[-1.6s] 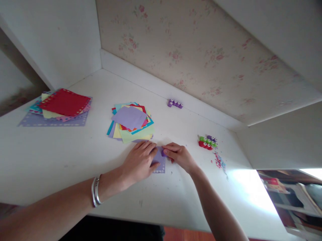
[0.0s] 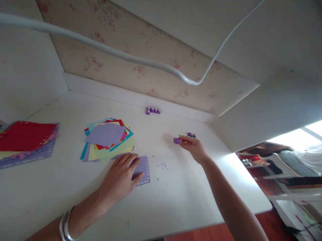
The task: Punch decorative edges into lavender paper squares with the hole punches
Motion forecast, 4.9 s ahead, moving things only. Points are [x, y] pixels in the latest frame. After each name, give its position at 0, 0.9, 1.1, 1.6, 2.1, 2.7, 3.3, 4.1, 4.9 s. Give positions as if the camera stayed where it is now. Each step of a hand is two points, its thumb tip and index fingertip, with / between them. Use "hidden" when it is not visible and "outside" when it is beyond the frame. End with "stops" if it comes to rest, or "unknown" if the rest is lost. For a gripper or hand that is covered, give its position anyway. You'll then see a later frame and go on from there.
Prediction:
lavender paper square with punched edges: [141, 171] [141, 171] [141, 171] [137, 170] [134, 173] [135, 175] [134, 177] [132, 180] [132, 180]
small purple hole punch: [177, 141] [184, 135] stops
small purple hole punch: [148, 112] [148, 112] [148, 112] [150, 121] [151, 152] [147, 156] [145, 158] [145, 161] [147, 160]
left hand: [141, 172]/[141, 160] [140, 171]/[141, 160] [141, 169]/[140, 158] [136, 173]/[135, 157] [136, 159]/[138, 160] [136, 161]/[138, 162] [137, 161]/[138, 162] [137, 162]/[138, 165] [137, 162]/[137, 167]
right hand: [180, 142]/[178, 138] [171, 121]/[168, 119] [154, 116]/[151, 110] [151, 121]/[149, 120] [153, 155]/[152, 149] [150, 158]/[147, 152] [149, 161]/[144, 157] [148, 162]/[144, 160] [150, 163]/[146, 159]

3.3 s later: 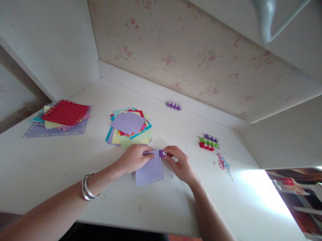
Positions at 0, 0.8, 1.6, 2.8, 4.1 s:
small purple hole punch: [163, 153] [162, 156] [164, 156] [160, 158] [160, 160]
right hand: [167, 157]/[162, 152] [166, 158]/[161, 154] [167, 159]/[164, 155] [164, 161]/[160, 157] [165, 162]/[161, 159]

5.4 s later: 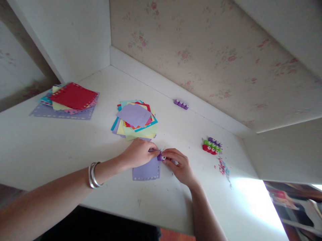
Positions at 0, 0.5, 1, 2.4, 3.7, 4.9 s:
lavender paper square with punched edges: [146, 167] [154, 166] [153, 166] [153, 165] [155, 162] [155, 162]
small purple hole punch: [161, 158] [160, 156] [159, 157] [160, 157] [212, 135] hidden
left hand: [159, 151]/[158, 155] [157, 169]/[157, 154] [156, 171]/[159, 153] [156, 172]/[159, 155] [156, 168]/[161, 154] [155, 165]/[162, 153]
right hand: [165, 160]/[161, 157] [166, 156]/[162, 153] [164, 155]/[160, 154] [159, 155]/[161, 156] [211, 137]/[209, 134] [187, 112]/[187, 106]

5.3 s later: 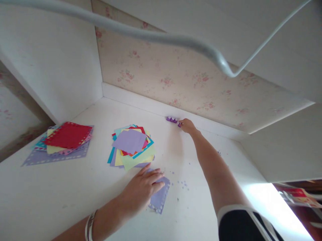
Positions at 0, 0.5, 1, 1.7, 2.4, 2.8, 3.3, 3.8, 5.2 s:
lavender paper square with punched edges: [158, 193] [159, 184] [159, 184] [156, 189] [157, 192] [158, 193] [157, 194] [157, 194] [161, 187]
small purple hole punch: [180, 125] [182, 155] [177, 175] [175, 178] [173, 181] [172, 182] [172, 184] [172, 184] [169, 193]
left hand: [155, 186]/[165, 185] [156, 186]/[157, 176] [159, 185]/[159, 171] [162, 181]/[163, 168] [164, 183]/[164, 170] [165, 183]/[164, 171] [164, 183]/[164, 173] [164, 184]/[164, 173] [161, 191]/[164, 184]
right hand: [180, 124]/[178, 124] [183, 156]/[181, 152] [177, 178]/[176, 169] [178, 180]/[174, 172] [175, 186]/[171, 178] [175, 187]/[171, 180] [173, 189]/[170, 182] [174, 189]/[171, 182] [172, 193]/[167, 193]

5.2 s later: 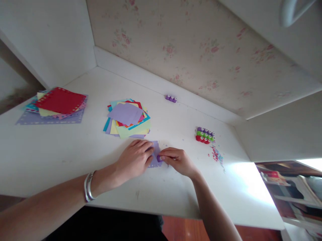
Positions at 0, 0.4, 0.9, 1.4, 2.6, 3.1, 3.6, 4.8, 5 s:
small purple hole punch: [160, 159] [160, 162] [160, 163] [159, 162] [164, 164] [173, 163] [202, 129] [211, 129] [211, 129]
right hand: [163, 158]/[158, 158] [162, 162]/[159, 163] [162, 162]/[159, 162] [161, 163]/[159, 162] [166, 165]/[165, 164] [173, 166]/[172, 164] [207, 133]/[205, 129] [217, 129]/[212, 126] [211, 119]/[208, 117]

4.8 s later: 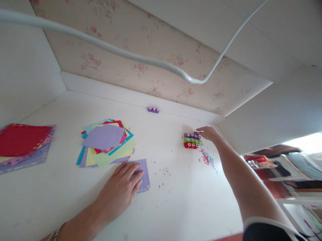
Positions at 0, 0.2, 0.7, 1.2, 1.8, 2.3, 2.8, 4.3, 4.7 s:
lavender paper square with punched edges: [142, 175] [142, 175] [139, 178] [137, 179] [135, 172] [135, 174] [136, 175] [137, 176] [138, 175]
small purple hole punch: [157, 110] [157, 110] [157, 111] [159, 126] [154, 160] [151, 163] [151, 164] [146, 172] [146, 177]
left hand: [139, 180]/[145, 174] [139, 180]/[145, 174] [137, 173]/[138, 161] [133, 174]/[134, 168] [134, 163]/[135, 154] [135, 165]/[138, 162] [136, 166]/[139, 162] [135, 173]/[141, 163] [137, 177]/[142, 168]
right hand: [202, 132]/[197, 130] [194, 124]/[191, 123] [157, 113]/[156, 108] [158, 127]/[158, 125] [155, 161]/[153, 157] [151, 165]/[151, 159] [150, 167]/[150, 161] [149, 167]/[145, 168] [146, 175]/[146, 180]

